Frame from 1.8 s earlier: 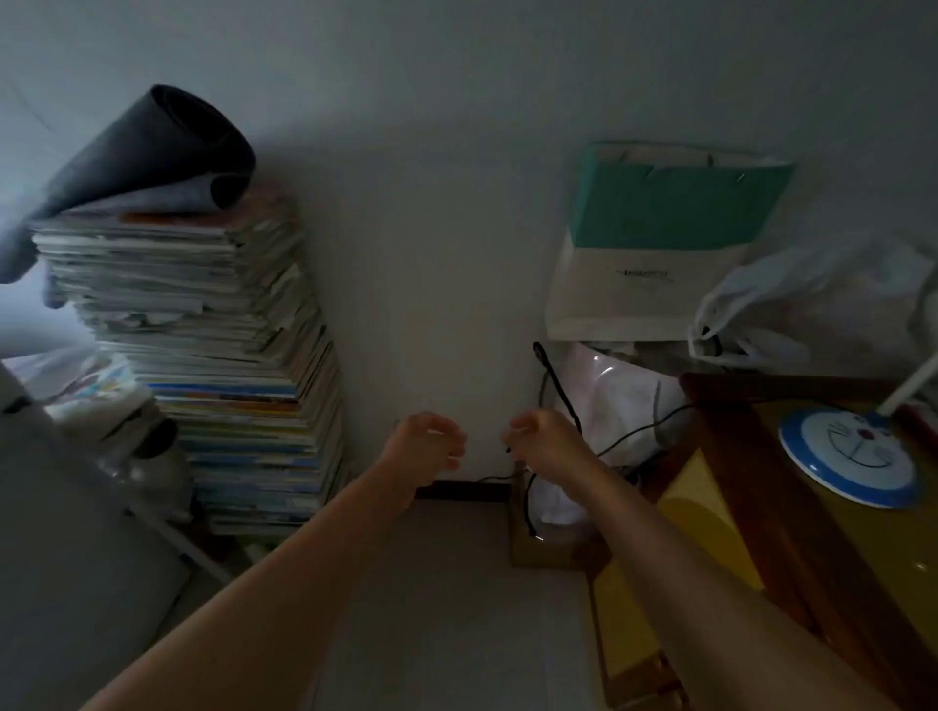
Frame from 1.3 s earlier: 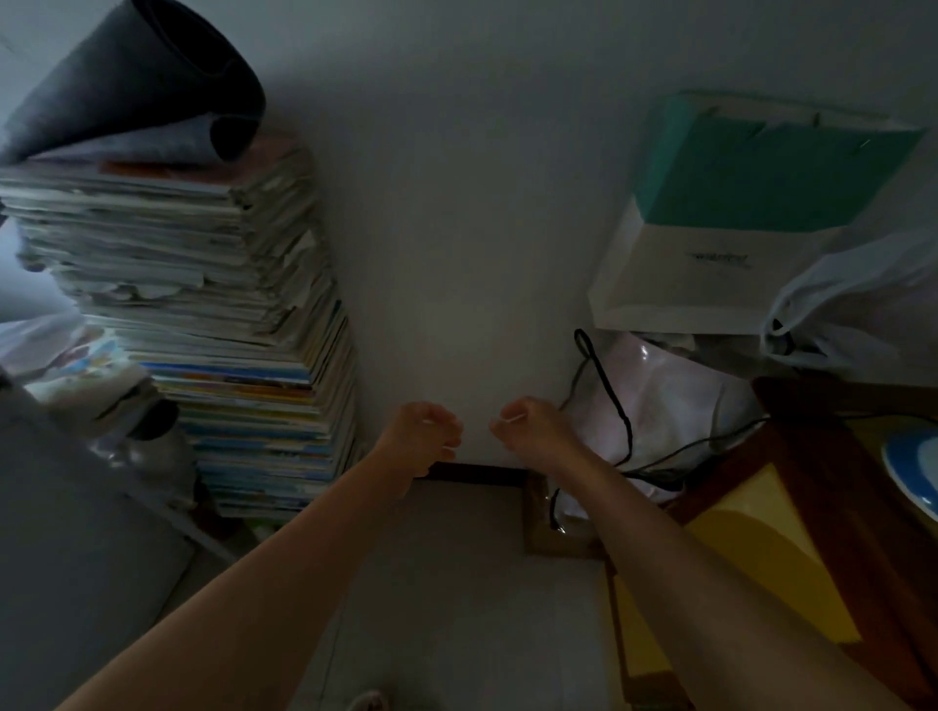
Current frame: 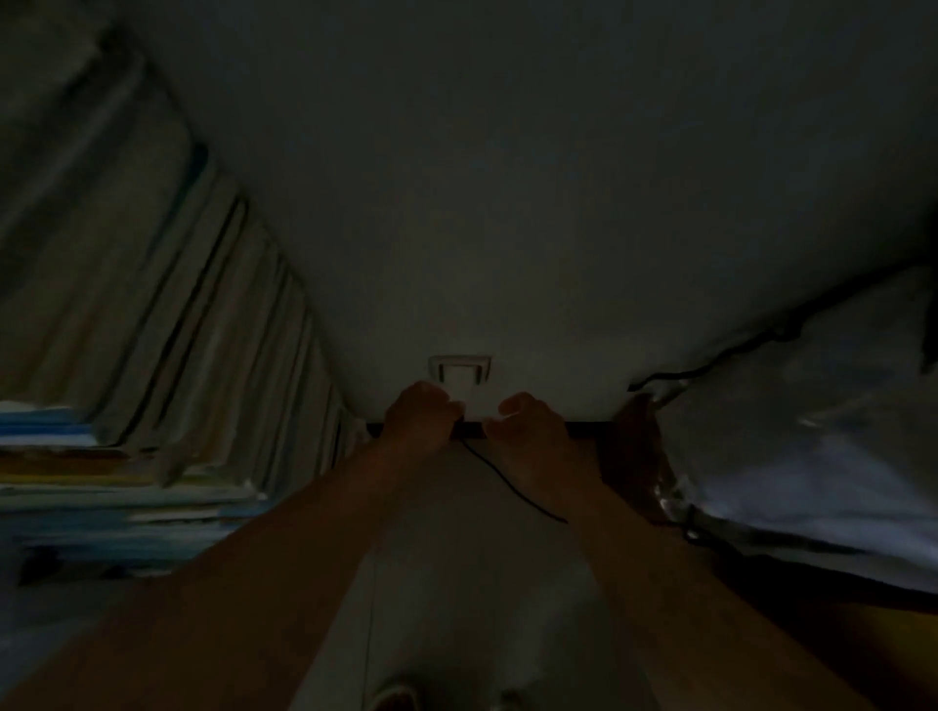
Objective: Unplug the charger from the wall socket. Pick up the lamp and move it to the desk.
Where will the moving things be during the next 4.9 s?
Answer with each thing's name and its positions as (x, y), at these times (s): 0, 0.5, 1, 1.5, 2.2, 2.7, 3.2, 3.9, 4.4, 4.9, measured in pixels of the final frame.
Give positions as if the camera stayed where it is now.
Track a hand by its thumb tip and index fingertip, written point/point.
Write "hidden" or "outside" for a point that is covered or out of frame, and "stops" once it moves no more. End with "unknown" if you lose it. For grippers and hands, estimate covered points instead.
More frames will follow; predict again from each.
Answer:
white USB charger: (459, 387) (458, 384) (459, 390) (463, 397) (410, 181) hidden hidden hidden hidden hidden
black USB cable: (519, 493) (519, 493) (519, 493) (511, 498) (501, 372) (581, 267) (746, 263) outside outside outside
left hand: (457, 400)/(464, 416) (451, 379)/(455, 397) (456, 385)/(457, 397) (466, 391)/(469, 401) (406, 182)/(395, 210) unknown
right hand: (488, 420)/(501, 408) (469, 383)/(477, 386) (468, 385)/(477, 377) (482, 398)/(484, 386) (483, 337)/(476, 328) (821, 338)/(803, 390) unknown

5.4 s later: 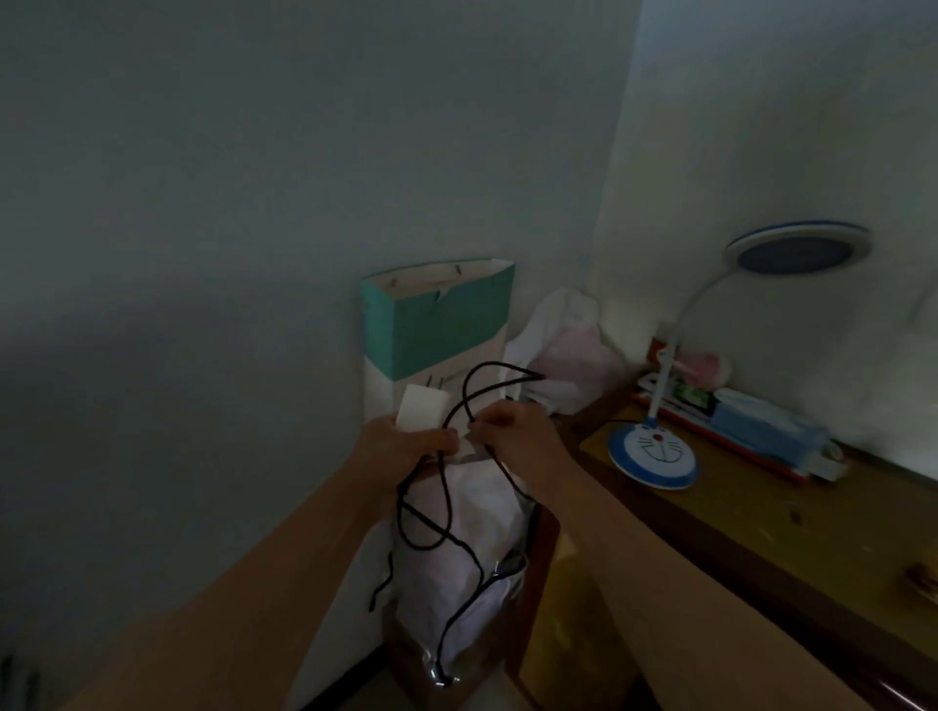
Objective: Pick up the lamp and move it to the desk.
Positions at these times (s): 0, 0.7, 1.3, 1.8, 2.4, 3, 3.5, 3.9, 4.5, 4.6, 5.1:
white USB charger: (422, 410) (469, 338) (479, 305) (558, 350) (599, 320) (606, 322) (594, 318) (596, 321) (640, 314) (658, 317) (856, 394)
blue and white Doraemon desk lamp: (654, 453) (654, 453) (654, 453) (654, 453) (654, 453) (654, 453) (653, 458) (653, 457) (674, 483) (690, 494) (871, 674)
black USB cable: (451, 447) (508, 389) (506, 365) (604, 384) (612, 370) (623, 361) (616, 356) (620, 361) (660, 363) (673, 369) (876, 480)
left hand: (459, 441)/(450, 430) (502, 362)/(502, 368) (503, 320)/(502, 321) (591, 360)/(578, 356) (627, 329)/(623, 323) (630, 339)/(619, 330) (619, 334)/(605, 324) (618, 337)/(600, 324) (660, 335)/(645, 320) (679, 339)/(661, 322) (894, 439)/(863, 408)
right hand: (470, 427)/(465, 431) (583, 410)/(573, 400) (600, 392)/(587, 398) (641, 353)/(628, 351) (627, 333)/(618, 331) (663, 333)/(658, 334) (674, 319)/(669, 333) (676, 323)/(671, 332) (729, 331)/(729, 342) (750, 333)/(750, 347) outside

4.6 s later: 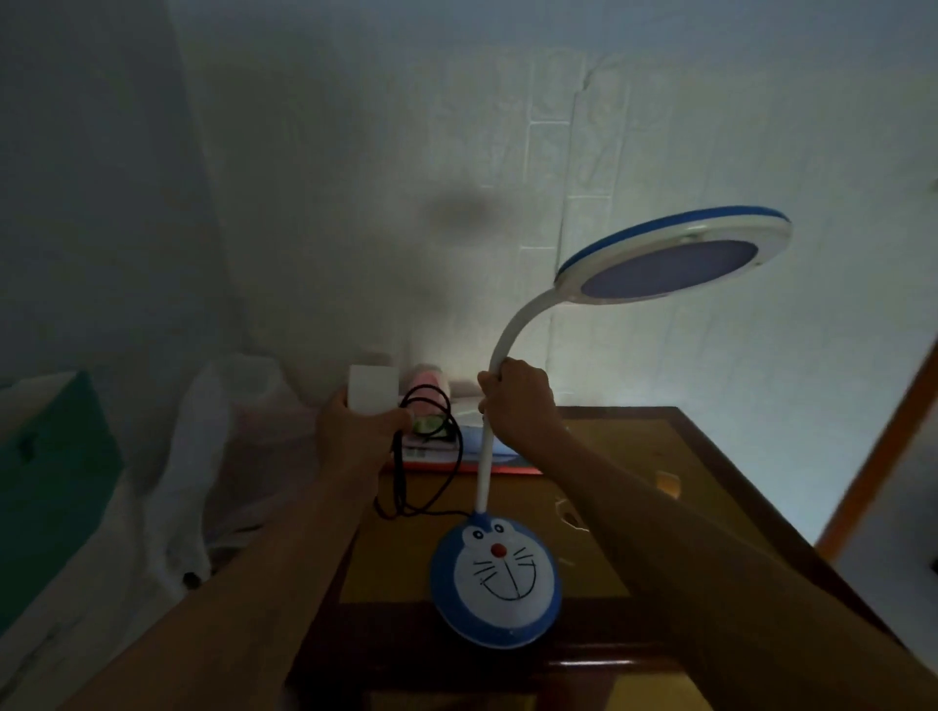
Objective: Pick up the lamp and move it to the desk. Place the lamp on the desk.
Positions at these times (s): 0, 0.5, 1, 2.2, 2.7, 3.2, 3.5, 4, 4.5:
white USB charger: (372, 391) (614, 420) outside hidden hidden hidden hidden hidden hidden
blue and white Doraemon desk lamp: (495, 578) (731, 683) outside hidden hidden hidden hidden hidden hidden
black USB cable: (422, 454) (668, 507) outside hidden hidden hidden hidden hidden hidden
left hand: (413, 414)/(378, 394) (667, 460)/(618, 427) outside unknown
right hand: (482, 374)/(486, 388) (745, 421)/(741, 435) outside unknown

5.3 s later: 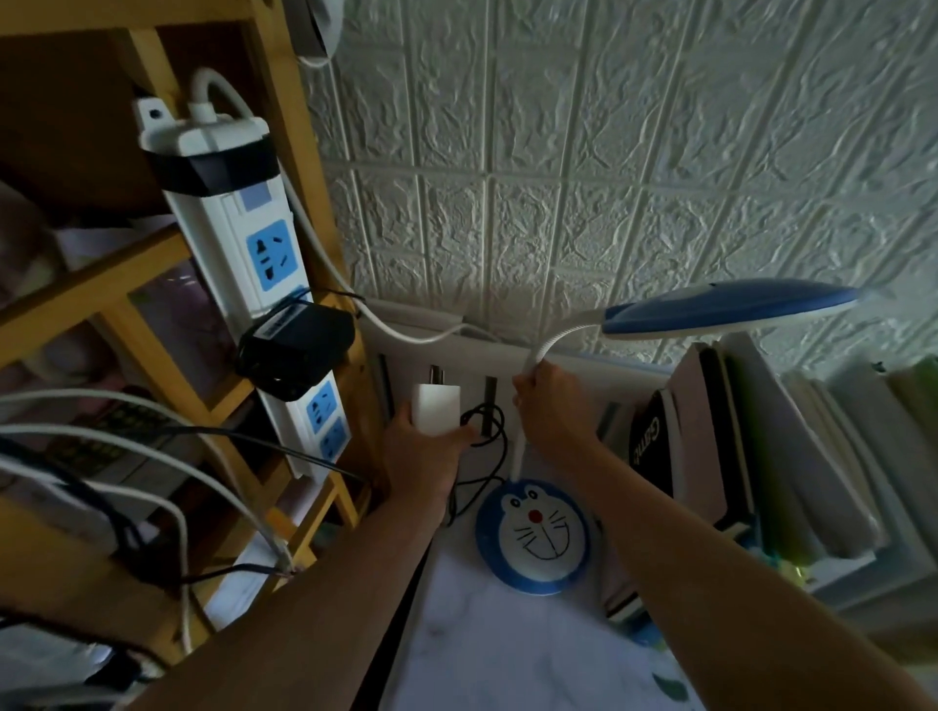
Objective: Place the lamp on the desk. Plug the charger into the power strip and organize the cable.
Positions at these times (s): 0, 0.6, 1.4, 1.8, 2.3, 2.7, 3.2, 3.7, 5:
white USB charger: (435, 409) (438, 430) (455, 436) (465, 427) (452, 381) (390, 389) (348, 371) (340, 302) (329, 272)
black USB cable: (479, 454) (482, 480) (478, 517) (497, 515) (489, 541) (419, 560) outside outside (408, 643)
left hand: (483, 425)/(433, 399) (482, 450)/(434, 419) (500, 463)/(425, 431) (510, 424)/(458, 417) (504, 386)/(464, 374) (439, 385)/(389, 347) (387, 363)/(369, 337) (288, 262)/(338, 272) (278, 304)/(253, 277)
right hand: (518, 374)/(519, 383) (515, 399)/(528, 404) (499, 473)/(490, 465) (530, 450)/(509, 447) (501, 578)/(477, 499) (407, 587)/(404, 563) (429, 519)/(421, 483) (356, 378)/(374, 363) (345, 262)/(350, 230)

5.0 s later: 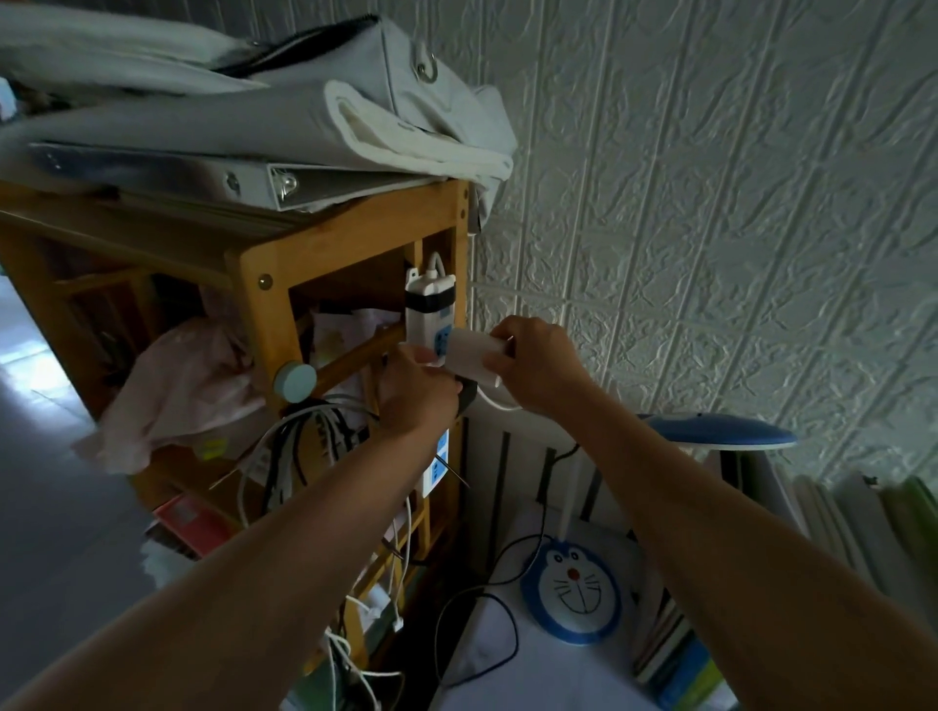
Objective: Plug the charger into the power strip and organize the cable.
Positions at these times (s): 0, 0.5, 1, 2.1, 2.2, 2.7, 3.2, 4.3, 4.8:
black USB cable: (491, 586) (490, 583) (486, 573) (505, 544) (507, 548) (518, 545) (497, 554) (485, 556) (489, 551)
left hand: (447, 370)/(433, 354) (448, 369)/(432, 353) (444, 361)/(439, 338) (505, 433)/(510, 424) (509, 450)/(515, 435) (504, 537)/(506, 518) (482, 583)/(484, 554) (465, 560)/(472, 522) (459, 542)/(460, 522)
right hand: (487, 352)/(489, 335) (487, 355)/(489, 336) (474, 350)/(478, 337) (541, 440)/(542, 444) (545, 463)/(539, 461) (552, 547)/(535, 521) (529, 583)/(508, 553) (465, 633)/(464, 640) (503, 576)/(501, 581)

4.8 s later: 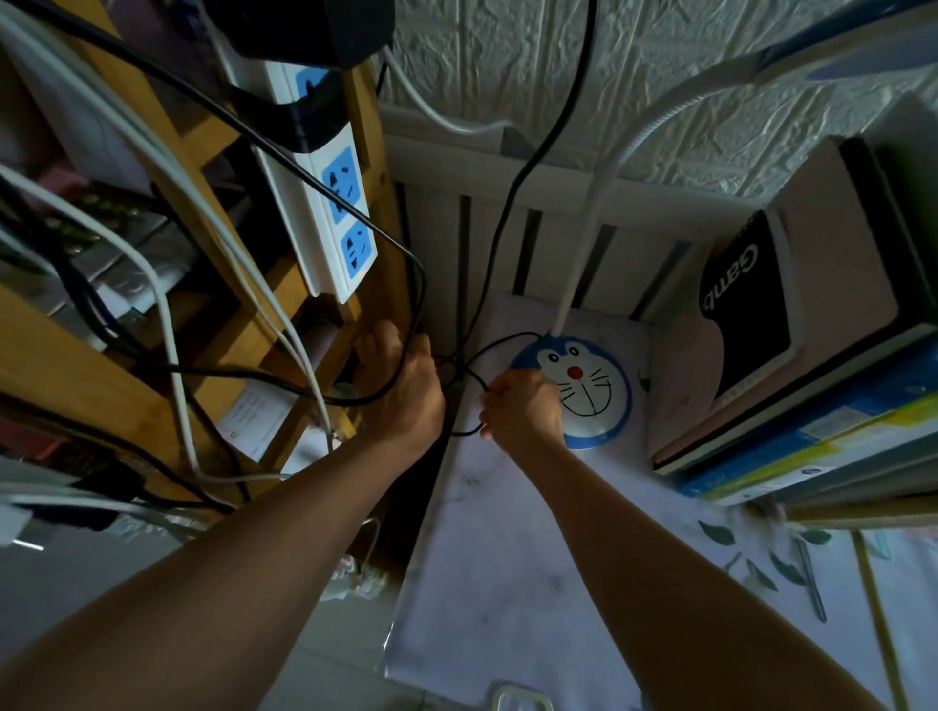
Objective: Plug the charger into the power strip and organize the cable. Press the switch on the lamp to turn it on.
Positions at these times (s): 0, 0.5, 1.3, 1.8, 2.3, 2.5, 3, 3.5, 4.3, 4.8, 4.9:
black USB cable: (463, 367) (458, 360) (495, 349) stops
left hand: (418, 361)/(415, 335) (418, 375)/(415, 363) (447, 430)/(438, 376) (522, 482)/(489, 398) (575, 456)/(567, 363) (548, 446)/(551, 363) (534, 437)/(542, 363) (534, 440)/(542, 363) (534, 433)/(540, 361) (537, 434)/(544, 358) (542, 431)/(546, 353)
right hand: (486, 392)/(482, 398) (487, 378)/(472, 362) (524, 399)/(526, 378) (573, 438)/(569, 393) (568, 456)/(587, 376) (579, 446)/(583, 363) (562, 437)/(569, 365) (566, 439)/(577, 365) (560, 434)/(571, 368) (554, 434)/(569, 360) (551, 431)/(573, 355)

